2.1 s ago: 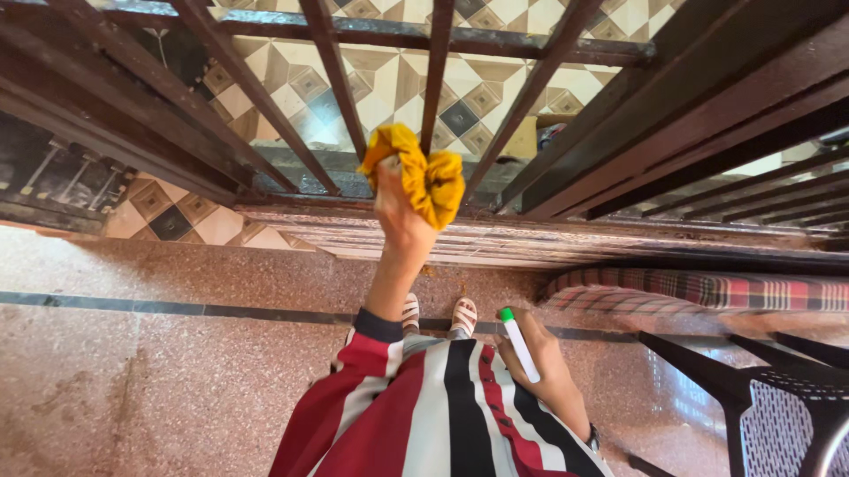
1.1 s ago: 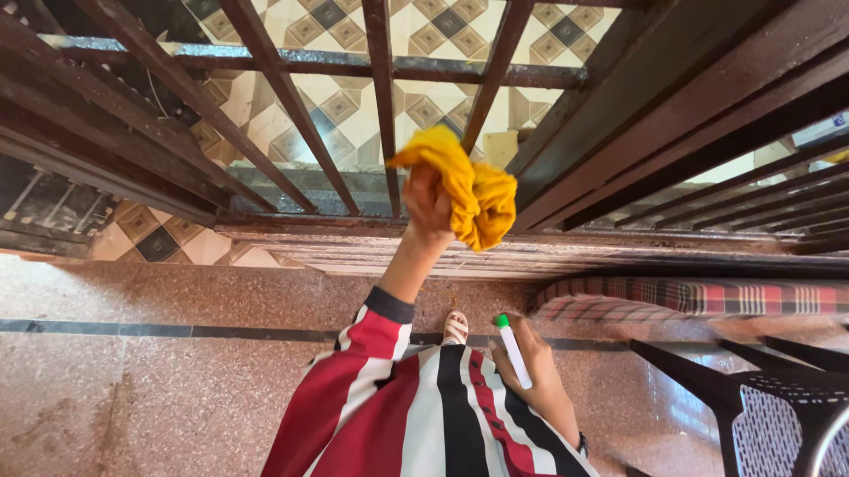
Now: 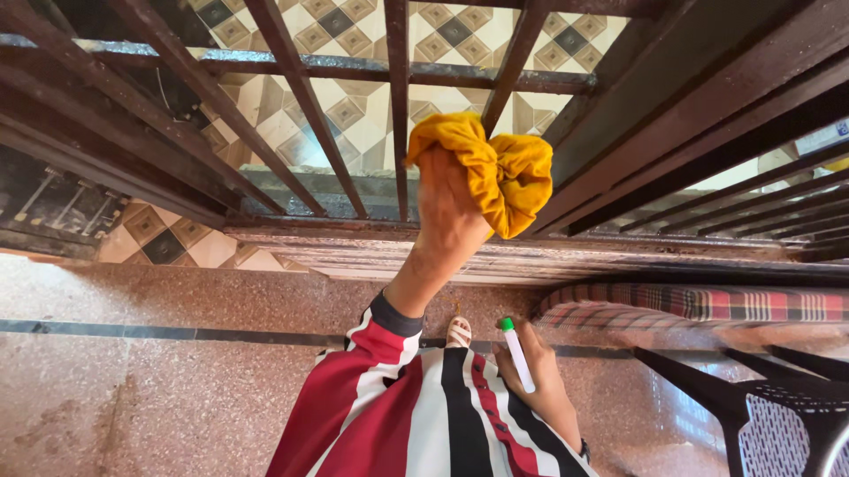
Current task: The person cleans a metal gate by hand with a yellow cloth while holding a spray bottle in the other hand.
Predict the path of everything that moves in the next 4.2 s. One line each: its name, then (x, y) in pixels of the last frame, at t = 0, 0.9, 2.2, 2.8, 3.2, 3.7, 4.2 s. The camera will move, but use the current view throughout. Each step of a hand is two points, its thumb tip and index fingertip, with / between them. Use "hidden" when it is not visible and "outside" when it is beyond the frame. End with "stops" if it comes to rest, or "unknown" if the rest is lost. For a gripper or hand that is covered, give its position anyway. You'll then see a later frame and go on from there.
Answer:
yellow cloth: (491, 170) (453, 217) (444, 227) (445, 226) (569, 229) (601, 235) (553, 258)
clear spray bottle with white and green nozzle: (516, 356) (509, 359) (536, 378) (582, 382) (581, 390) (580, 423) (593, 443)
left hand: (500, 164)/(479, 139) (473, 225)/(449, 192) (438, 231)/(430, 216) (445, 232)/(429, 211) (561, 206)/(570, 191) (610, 250)/(612, 252) (551, 255)/(557, 252)
right hand: (499, 352)/(504, 326) (492, 353)/(497, 325) (532, 362)/(535, 351) (586, 365)/(591, 357) (581, 369)/(594, 350) (579, 405)/(590, 382) (590, 420)/(612, 406)

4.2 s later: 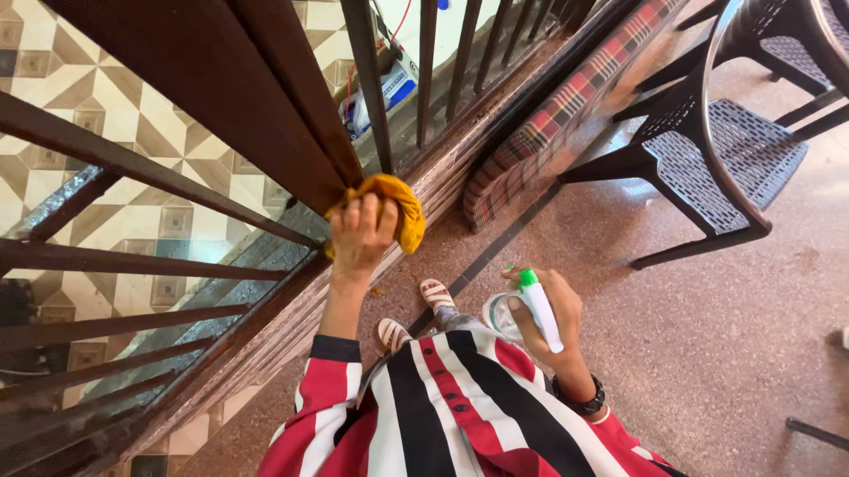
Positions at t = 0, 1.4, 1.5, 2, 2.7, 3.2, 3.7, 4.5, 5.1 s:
yellow cloth: (390, 204) (433, 185) (453, 120) (467, 78) (459, 120) (440, 84) (419, 164) (336, 147) (376, 224)
clear spray bottle with white and green nozzle: (525, 313) (546, 316) (546, 315) (552, 318) (551, 320) (543, 319) (533, 331) (491, 332) (497, 334)
left hand: (388, 203)/(386, 198) (418, 180)/(415, 168) (438, 123)/(438, 111) (472, 77)/(474, 71) (464, 128)/(462, 119) (433, 87)/(435, 78) (435, 160)/(433, 161) (352, 146)/(348, 158) (370, 220)/(366, 215)
right hand: (511, 298)/(513, 274) (537, 297)/(542, 281) (538, 296)/(542, 279) (545, 306)/(545, 280) (538, 305)/(540, 283) (532, 307)/(534, 281) (520, 316)/(519, 292) (474, 325)/(473, 305) (485, 325)/(479, 305)

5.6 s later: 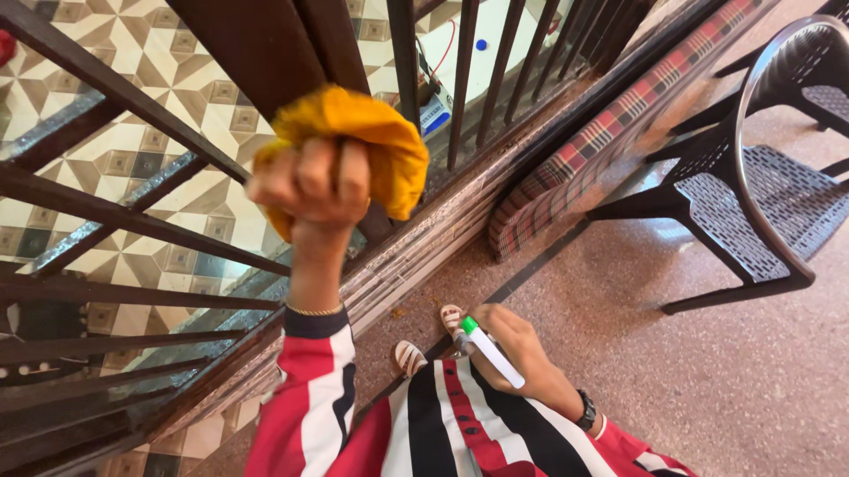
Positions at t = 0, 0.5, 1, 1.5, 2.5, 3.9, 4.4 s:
yellow cloth: (352, 140) (394, 231) (311, 229) (331, 238) (192, 267) (277, 280) (320, 288)
clear spray bottle with white and green nozzle: (488, 350) (489, 348) (493, 340) (494, 332) (471, 358) (465, 357) (472, 356)
left hand: (369, 138)/(344, 135) (401, 233)/(405, 224) (322, 232)/(311, 237) (339, 232)/(337, 234) (213, 239)/(169, 266) (275, 260)/(248, 264) (335, 276)/(302, 281)
right hand: (471, 345)/(467, 326) (471, 342)/(468, 320) (479, 336)/(470, 312) (475, 325)/(467, 303) (448, 350)/(441, 335) (444, 353)/(436, 332) (451, 355)/(446, 331)

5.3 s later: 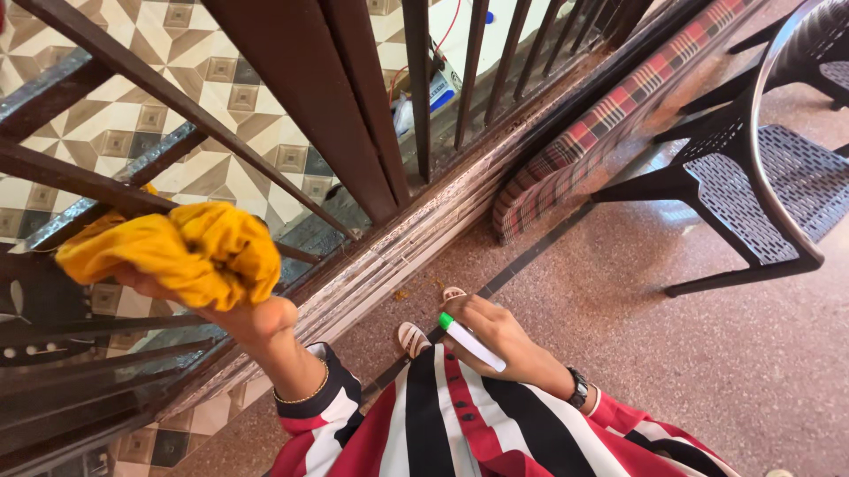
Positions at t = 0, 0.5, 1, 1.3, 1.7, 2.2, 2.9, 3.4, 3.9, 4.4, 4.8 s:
yellow cloth: (183, 252) (167, 235) (188, 199) (210, 194) (269, 193) (299, 258) (200, 255) (250, 277) (182, 219) (290, 257) (122, 275)
clear spray bottle with white and green nozzle: (471, 343) (476, 341) (477, 339) (489, 329) (482, 317) (467, 322) (452, 319) (444, 323) (442, 323) (438, 320) (445, 311)
left hand: (281, 297)/(159, 271) (247, 201)/(125, 245) (215, 180)/(152, 195) (245, 179)/(174, 186) (294, 185)/(243, 195) (312, 249)/(275, 256) (228, 226)/(165, 267) (272, 264)/(221, 276) (216, 195)/(149, 233) (311, 251)/(274, 261) (149, 237)/(50, 309)
right hand: (446, 341)/(442, 317) (453, 341)/(450, 316) (454, 338)/(451, 314) (467, 326)/(462, 302) (458, 315)/(451, 292) (445, 318)/(436, 294) (431, 321)/(423, 297) (424, 327)/(413, 304) (420, 326)/(408, 305) (421, 328)/(407, 307) (426, 319)/(409, 300)

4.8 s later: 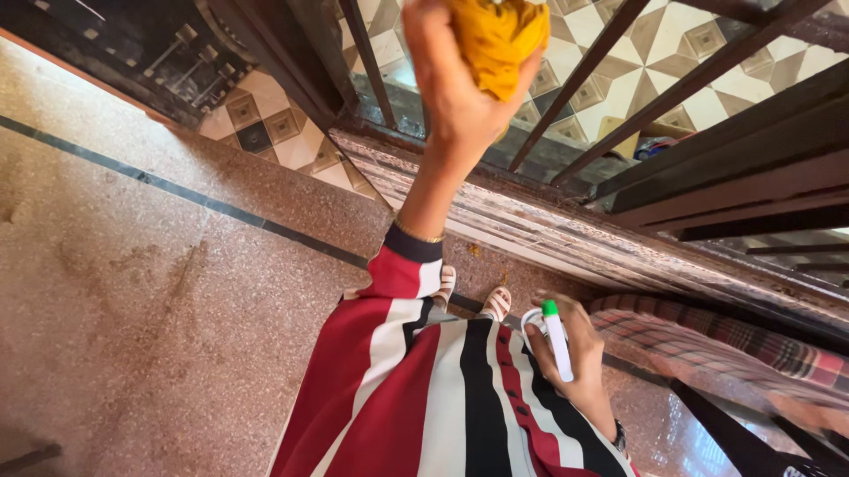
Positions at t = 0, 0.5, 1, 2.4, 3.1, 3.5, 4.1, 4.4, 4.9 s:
yellow cloth: (499, 42) (511, 128) (492, 64) (495, 147) (479, 44) (472, 105) (400, 179) (433, 275) (370, 84)
clear spray bottle with white and green nozzle: (552, 339) (552, 337) (559, 336) (553, 321) (566, 326) (559, 333) (572, 336) (565, 344) (576, 346)
left hand: (540, 42)/(451, 1) (528, 140)/(499, 107) (535, 87)/(479, 42) (507, 156)/(482, 129) (496, 56)/(456, 35) (483, 117)/(455, 96) (429, 185)/(389, 171) (447, 268)/(415, 251) (415, 94)/(349, 78)
right hand: (530, 322)/(543, 299) (528, 324)/(542, 299) (536, 325)/(550, 299) (531, 314)/(540, 286) (545, 315)/(548, 289) (536, 323)/(539, 296) (558, 315)/(560, 302) (552, 325)/(552, 313) (548, 330)/(551, 310)

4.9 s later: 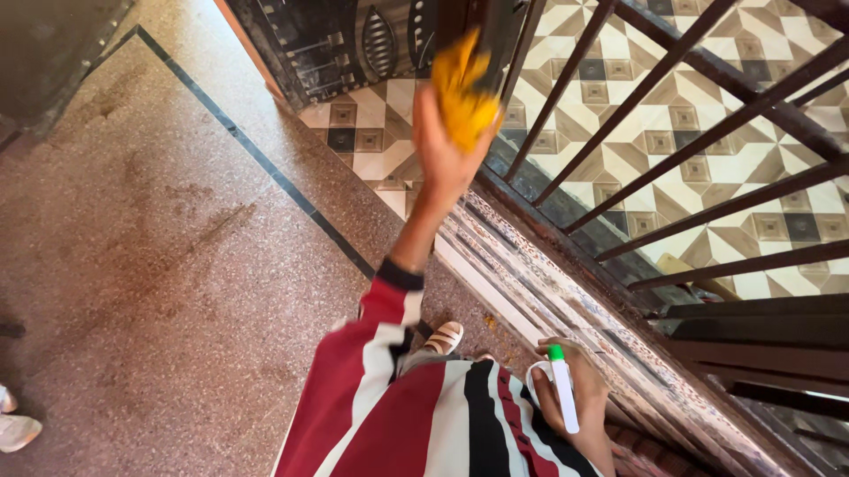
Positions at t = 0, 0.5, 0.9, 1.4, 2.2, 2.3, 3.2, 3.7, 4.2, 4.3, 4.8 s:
yellow cloth: (464, 95) (496, 109) (466, 149) (487, 17) (457, 104) (473, 65) (494, 205) (459, 212) outside outside (531, 10)
clear spray bottle with white and green nozzle: (557, 387) (558, 389) (556, 388) (551, 380) (552, 377) (547, 375) (575, 384) (595, 386) (577, 403) (572, 406) (573, 389)
left hand: (497, 117)/(450, 84) (501, 119)/(484, 87) (476, 153)/(451, 124) outside (481, 105)/(449, 78) (507, 73)/(460, 27) (501, 216)/(482, 188) (477, 217)/(446, 194) outside outside (535, 47)/outside
right hand: (536, 364)/(545, 346) (540, 369)/(552, 343) (535, 368)/(548, 343) (530, 363)/(541, 338) (533, 361)/(547, 334) (527, 361)/(540, 336) (576, 376)/(586, 362) (606, 378)/(615, 362) (580, 397)/(605, 382) (578, 395)/(600, 383) (561, 379)/(579, 359)

